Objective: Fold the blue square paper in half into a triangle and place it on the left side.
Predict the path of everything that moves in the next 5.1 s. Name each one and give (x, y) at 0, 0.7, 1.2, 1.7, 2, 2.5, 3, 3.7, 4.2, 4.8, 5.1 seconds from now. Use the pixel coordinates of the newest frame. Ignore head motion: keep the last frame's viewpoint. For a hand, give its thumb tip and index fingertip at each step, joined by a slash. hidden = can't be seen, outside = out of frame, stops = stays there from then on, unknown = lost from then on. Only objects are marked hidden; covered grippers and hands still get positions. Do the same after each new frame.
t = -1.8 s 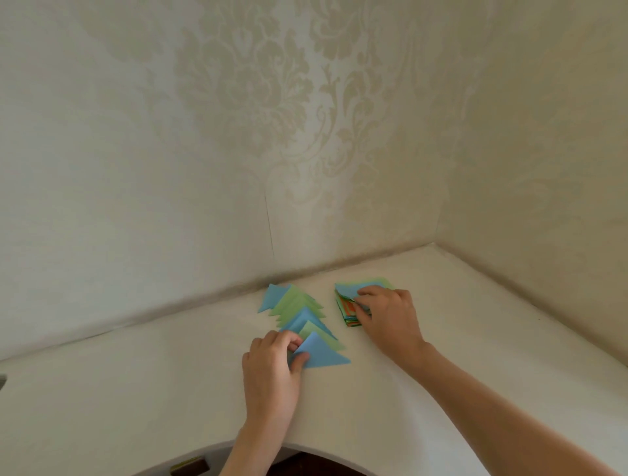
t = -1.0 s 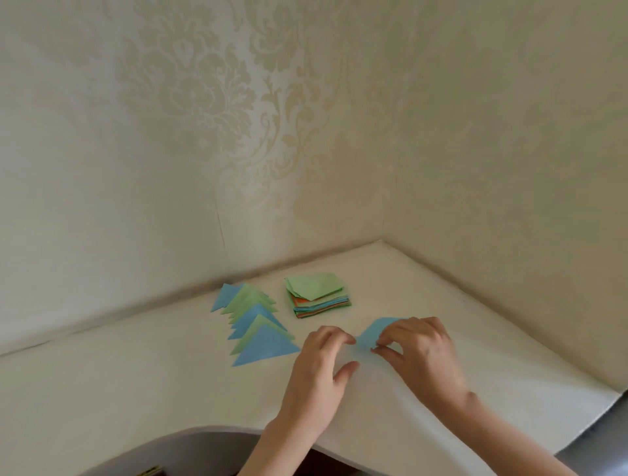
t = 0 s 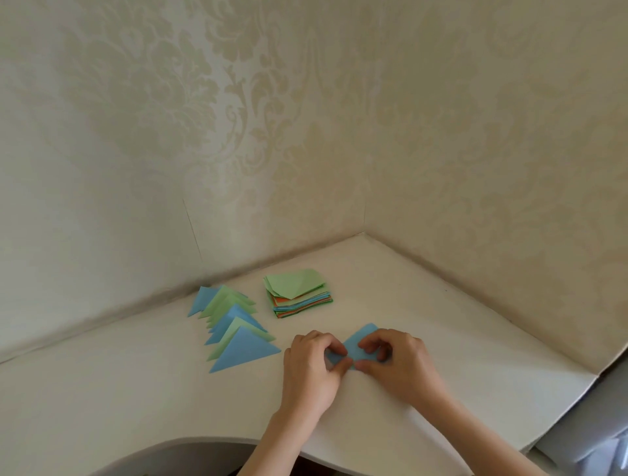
blue square paper: (356, 344) (356, 345) (355, 343) (354, 341) (355, 346) (355, 348) (337, 351) (337, 352) (333, 346) (261, 353) (264, 352)
left hand: (351, 356)/(346, 351) (344, 367)/(348, 345) (353, 359)/(350, 364) (354, 350)/(347, 336) (342, 348)/(351, 345) (368, 376)/(358, 372) (338, 352)/(328, 351) (319, 347)/(326, 336) (319, 341)/(321, 333) (245, 361)/(242, 347) (243, 362)/(244, 345)
right hand: (354, 367)/(360, 350) (357, 346)/(359, 355) (361, 372)/(366, 366) (353, 356)/(368, 352) (370, 354)/(365, 332) (385, 349)/(360, 339) (345, 347)/(353, 349) (352, 354)/(359, 349) (340, 326)/(340, 319) (283, 299)/(282, 298) (282, 295)/(287, 297)

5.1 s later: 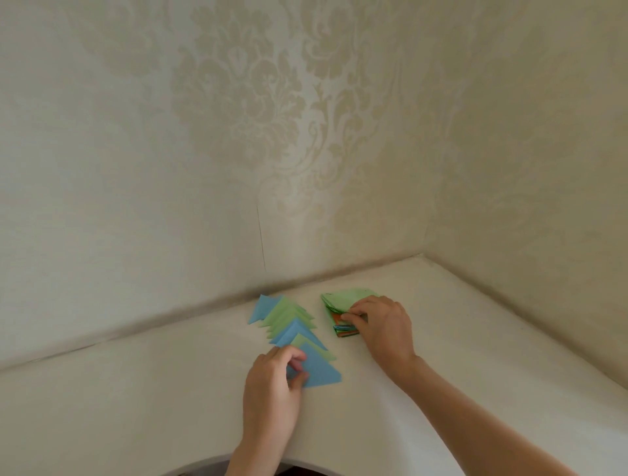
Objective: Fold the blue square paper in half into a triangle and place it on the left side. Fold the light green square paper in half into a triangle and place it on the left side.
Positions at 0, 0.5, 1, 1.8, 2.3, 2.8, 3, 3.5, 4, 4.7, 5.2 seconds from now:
blue square paper: (316, 369) (325, 379) stops
light green square paper: (345, 299) (405, 333) (408, 342) (435, 377) (436, 375) (435, 375) (430, 374) (423, 379) (427, 390) (418, 397) (412, 399)
left hand: (303, 379)/(308, 362) (376, 378)/(380, 365) (370, 388)/(373, 376) (427, 407)/(414, 408) (421, 409)/(433, 400) (426, 413)/(420, 409) (430, 407)/(424, 408) (422, 413)/(412, 389) (403, 387)/(415, 392) (404, 413)/(406, 409) (405, 400)/(388, 394)
right hand: (344, 314)/(348, 316) (410, 346)/(417, 348) (407, 363)/(419, 364) (429, 409)/(426, 396) (432, 410)/(438, 409) (434, 399)/(442, 403) (437, 408)/(437, 402) (429, 405)/(441, 402) (442, 407)/(430, 374) (425, 408)/(432, 392) (412, 411)/(436, 398)

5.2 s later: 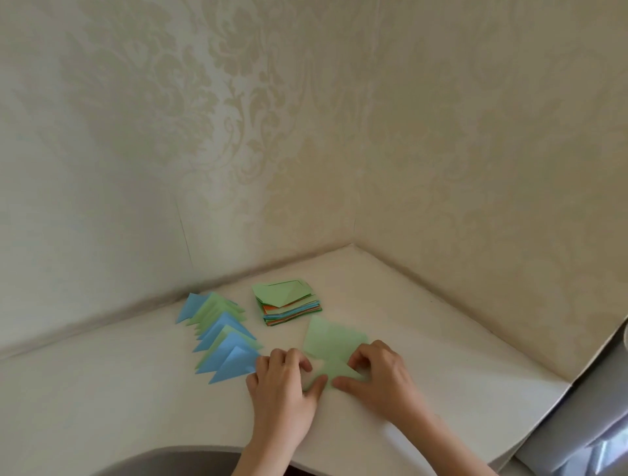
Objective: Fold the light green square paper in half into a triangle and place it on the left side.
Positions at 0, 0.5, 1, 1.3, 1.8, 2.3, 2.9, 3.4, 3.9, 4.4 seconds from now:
light green square paper: (331, 373) (339, 377) (289, 377) (257, 377) (279, 383) (254, 373) stops
light green square paper: (332, 339) (332, 339) (324, 350) (313, 343) (340, 358) (357, 362) (350, 365) (349, 366) (363, 369) (366, 364)
left hand: (326, 375)/(310, 372) (325, 364)/(324, 352) (279, 366)/(276, 359) (244, 385)/(239, 370) (274, 380)/(275, 368) (337, 379)/(337, 378) (331, 371)/(333, 366) (333, 380)/(342, 360) (340, 386)/(350, 385) (352, 379)/(348, 357)
right hand: (332, 384)/(351, 368) (355, 383)/(356, 376) (325, 351)/(326, 335) (306, 349)/(314, 338) (338, 377)/(340, 378) (342, 379)/(349, 381) (352, 379)/(348, 356) (352, 367)/(353, 368) (363, 391)/(362, 382) (359, 380)/(371, 374)

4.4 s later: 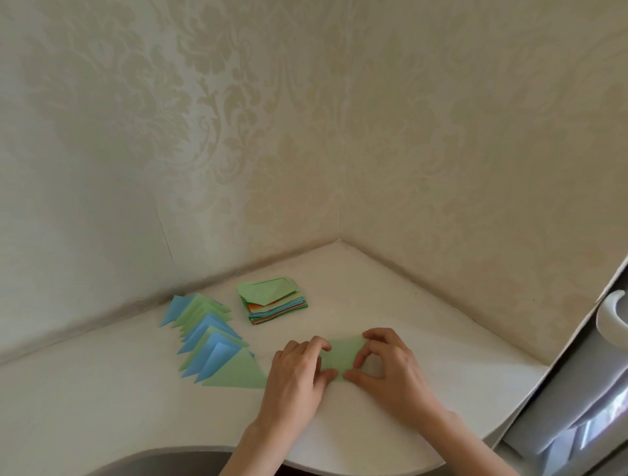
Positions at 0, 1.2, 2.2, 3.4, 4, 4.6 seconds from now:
light green square paper: (342, 356) (338, 369) (340, 369) (228, 360) (222, 360) (222, 360)
light green square paper: (267, 291) (267, 291) (267, 291) (250, 293) (324, 312) (339, 343)
left hand: (337, 373)/(332, 351) (323, 372)/(318, 372) (336, 362)/(326, 350) (212, 370)/(211, 352) (263, 360)/(270, 346) (326, 366)/(324, 367)
right hand: (343, 373)/(355, 367) (342, 369)/(351, 366) (359, 373)/(358, 370) (258, 299)/(261, 301) (324, 323)/(329, 320) (335, 364)/(337, 367)

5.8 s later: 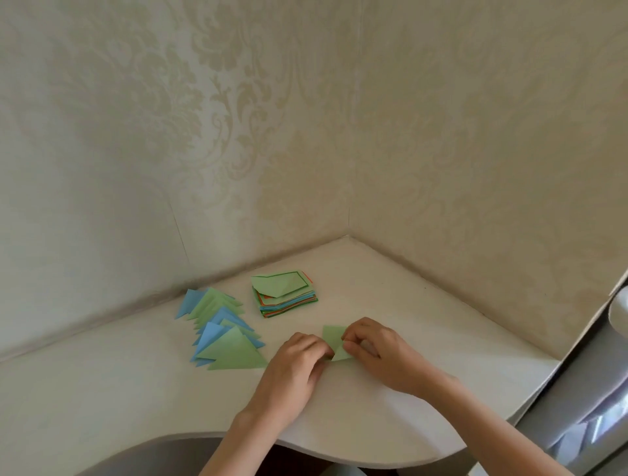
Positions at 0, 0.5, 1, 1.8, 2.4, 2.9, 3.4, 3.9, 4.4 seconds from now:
light green square paper: (337, 342) (335, 343) (333, 343) (339, 350) (329, 346) (328, 354) (334, 354) (248, 363) (242, 360)
light green square paper: (279, 284) (279, 284) (279, 284) (279, 284) (279, 284) (279, 284) (279, 284) (279, 284) (263, 285)
left hand: (323, 362)/(332, 355) (331, 354)/(326, 344) (330, 353)/(320, 333) (342, 366)/(341, 363) (329, 348)/(315, 351) (310, 354)/(309, 344) (327, 349)/(320, 328) (242, 361)/(242, 347) (237, 368)/(232, 348)
right hand: (345, 342)/(347, 349) (341, 362)/(349, 361) (341, 356)/(346, 337) (349, 351)/(342, 346) (331, 347)/(346, 352) (350, 355)/(355, 349) (353, 355)/(352, 353) (300, 298)/(299, 296) (269, 291)/(272, 293)

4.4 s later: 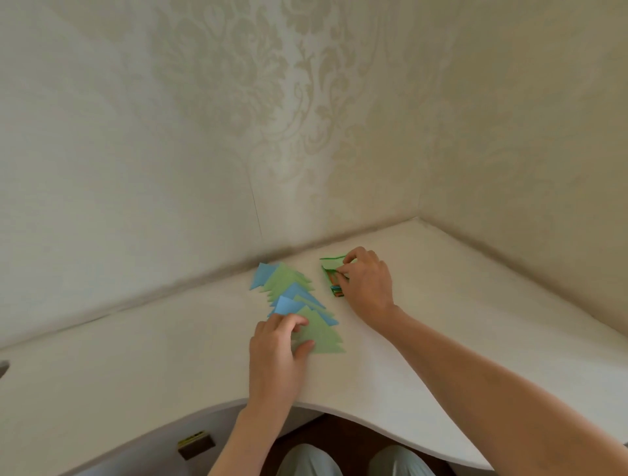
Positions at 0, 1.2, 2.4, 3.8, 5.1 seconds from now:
light green square paper: (334, 264) (433, 327) (421, 335) (423, 342) (406, 341)
left hand: (312, 343)/(308, 324) (415, 343)/(415, 338) (395, 349)/(415, 341) (403, 331)/(412, 330) (393, 339)/(383, 328)
right hand: (339, 270)/(342, 272) (424, 345)/(426, 346) (428, 340)/(433, 344) (442, 340)/(425, 324) (416, 345)/(428, 335)

